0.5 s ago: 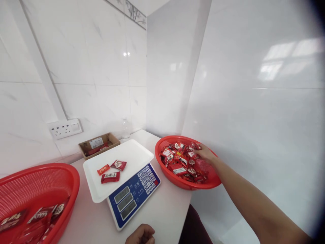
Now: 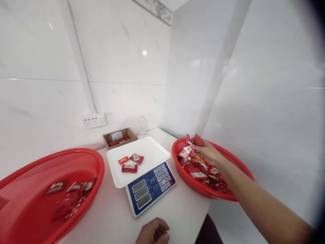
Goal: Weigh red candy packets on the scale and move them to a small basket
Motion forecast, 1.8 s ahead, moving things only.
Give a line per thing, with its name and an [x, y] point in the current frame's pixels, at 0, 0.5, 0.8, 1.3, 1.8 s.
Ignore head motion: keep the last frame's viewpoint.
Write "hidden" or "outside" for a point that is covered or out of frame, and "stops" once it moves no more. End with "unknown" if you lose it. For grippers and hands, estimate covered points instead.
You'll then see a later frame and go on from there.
handful of red candy packets: [184, 156] [144, 157] [146, 150] [148, 153] [147, 214]

